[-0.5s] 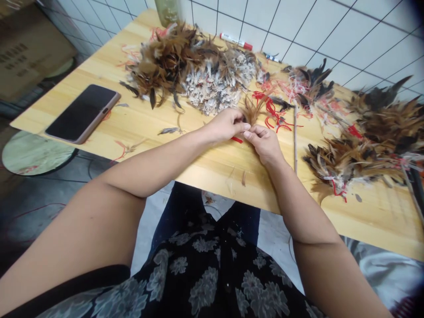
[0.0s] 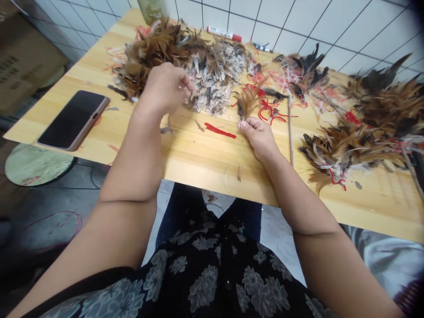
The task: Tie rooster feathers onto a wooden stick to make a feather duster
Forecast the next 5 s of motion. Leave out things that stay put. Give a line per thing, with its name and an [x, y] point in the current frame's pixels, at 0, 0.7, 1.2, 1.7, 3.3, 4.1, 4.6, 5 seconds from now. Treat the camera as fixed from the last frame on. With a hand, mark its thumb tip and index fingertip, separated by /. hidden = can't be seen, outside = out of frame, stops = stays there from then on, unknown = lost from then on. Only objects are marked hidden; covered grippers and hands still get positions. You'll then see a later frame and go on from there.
bundle of brown rooster feathers: [246, 103] [248, 101] [244, 105] [240, 108] [255, 101] [248, 104] [244, 106] [249, 103]
left hand: [191, 96]/[196, 95] [209, 105]/[201, 102] [223, 119]/[225, 121] [229, 125]/[229, 122] [240, 125]/[233, 122] [238, 120]/[236, 121] [233, 118]/[235, 124] [232, 107]/[235, 106]
right hand: [235, 119]/[239, 129] [233, 115]/[239, 129] [229, 115]/[235, 128] [224, 117]/[237, 132] [244, 109]/[239, 122] [235, 114]/[241, 128] [227, 119]/[239, 129] [236, 112]/[241, 127]

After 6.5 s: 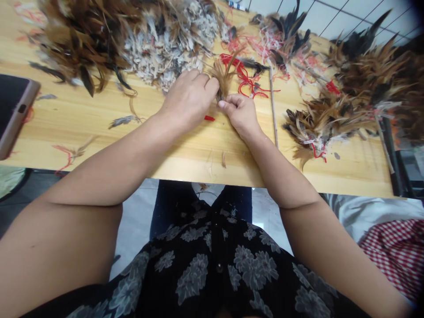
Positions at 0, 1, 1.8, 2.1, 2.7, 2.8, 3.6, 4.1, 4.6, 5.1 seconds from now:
bundle of brown rooster feathers: [223, 81] [224, 79] [211, 77] [214, 80] [226, 69] [230, 68] [226, 70] [225, 73] [220, 79] [219, 82]
left hand: [211, 95]/[216, 102] [225, 103]/[214, 105] [227, 98]/[215, 97] [224, 105]/[218, 99] [153, 73]/[164, 76] [142, 80]/[159, 86] unknown
right hand: [207, 98]/[223, 110] [213, 99]/[218, 109] [202, 102]/[214, 112] [202, 103]/[215, 113] [218, 86]/[224, 106] [219, 84]/[224, 104] [216, 88]/[221, 106] [214, 88]/[219, 106] [208, 89]/[214, 107] [205, 98]/[217, 113]

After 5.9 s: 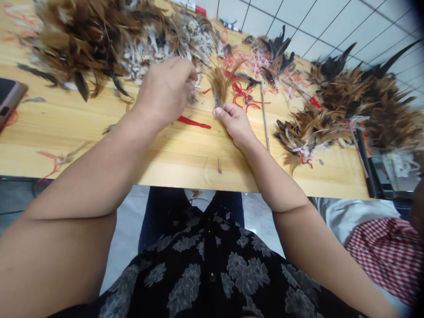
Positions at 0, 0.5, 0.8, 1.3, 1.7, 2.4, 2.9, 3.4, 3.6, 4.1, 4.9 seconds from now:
bundle of brown rooster feathers: [219, 87] [226, 85] [227, 84] [232, 81] [236, 77] [233, 75] [229, 78] [228, 79] [226, 82] [219, 87] [218, 87]
short straight bunch of red strings: [194, 123] [194, 123] [194, 123] [200, 124] [216, 110] stops
small brown and black feather tuft: hidden hidden hidden hidden hidden hidden hidden [199, 76] [207, 81] [211, 86] hidden
left hand: [196, 87]/[206, 85] [194, 104]/[195, 109] [192, 110]/[186, 113] [187, 119]/[188, 119] [204, 110]/[205, 114] [154, 71]/[155, 74] [180, 99]/[176, 95] [198, 84]/[186, 88] [216, 93]/[200, 95] [222, 109]/[209, 102] [222, 100]/[209, 98]
right hand: [204, 102]/[215, 116] [211, 96]/[217, 113] [214, 97]/[217, 113] unknown

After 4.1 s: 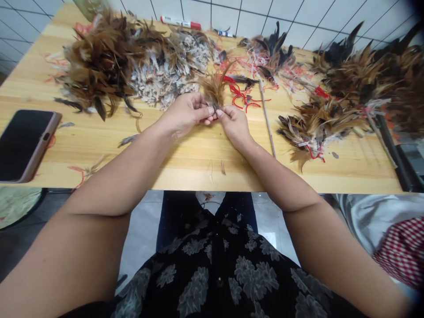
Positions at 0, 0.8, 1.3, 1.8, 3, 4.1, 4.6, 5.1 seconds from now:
bundle of brown rooster feathers: [216, 92] [215, 92] [215, 91] [213, 93] [213, 95] [218, 91] [224, 88] [220, 91]
left hand: [221, 112]/[207, 108] [219, 103]/[207, 104] [219, 109]/[211, 107] [217, 111]/[209, 109] [216, 115]/[210, 114] [217, 113]/[219, 111] [209, 83]/[197, 86] [214, 110]/[205, 101]
right hand: [205, 104]/[213, 118] [205, 102]/[212, 117] [206, 101]/[212, 116] [201, 105]/[213, 118] [202, 114]/[208, 124] [206, 110]/[211, 120] [202, 101]/[214, 116] [206, 102]/[211, 120]

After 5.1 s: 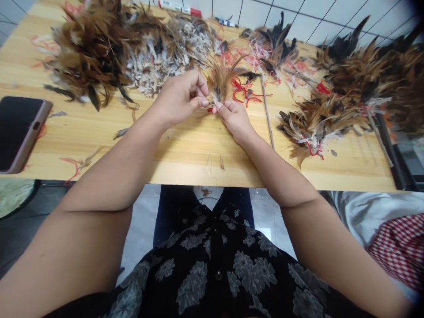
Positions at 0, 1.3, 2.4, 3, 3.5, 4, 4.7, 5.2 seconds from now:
bundle of brown rooster feathers: [221, 83] [223, 83] [209, 81] [202, 78] [199, 76] [209, 82] [221, 93] [200, 71]
left hand: [214, 103]/[205, 93] [211, 100]/[205, 107] [218, 97]/[206, 104] [221, 90]/[205, 98] [219, 89]/[204, 99] [222, 100]/[205, 102] [215, 109]/[204, 105] [216, 90]/[201, 99]
right hand: [205, 95]/[211, 113] [202, 92]/[215, 111] [202, 107]/[204, 117] [198, 103]/[208, 113] [201, 103]/[208, 115] [202, 104]/[208, 118] [211, 113]/[208, 116] [207, 97]/[209, 104]

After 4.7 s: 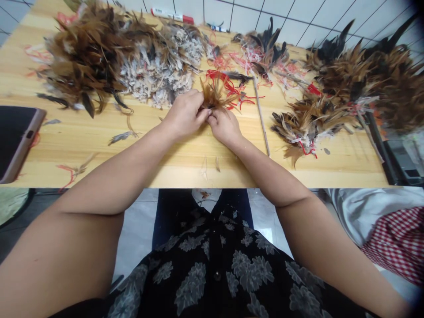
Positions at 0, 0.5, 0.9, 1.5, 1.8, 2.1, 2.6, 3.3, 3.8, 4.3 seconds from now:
bundle of brown rooster feathers: [215, 96] [193, 76] [203, 84] [203, 84] [204, 86] [194, 81] [197, 87] [227, 68] [211, 78] [196, 88]
left hand: [209, 112]/[198, 109] [209, 94]/[195, 102] unknown
right hand: [206, 115]/[203, 119] [201, 100]/[204, 107] [194, 107]/[206, 118] [195, 105]/[203, 119] [194, 105]/[205, 120] [192, 104]/[201, 115] [189, 109]/[197, 121] [221, 81]/[215, 94] unknown

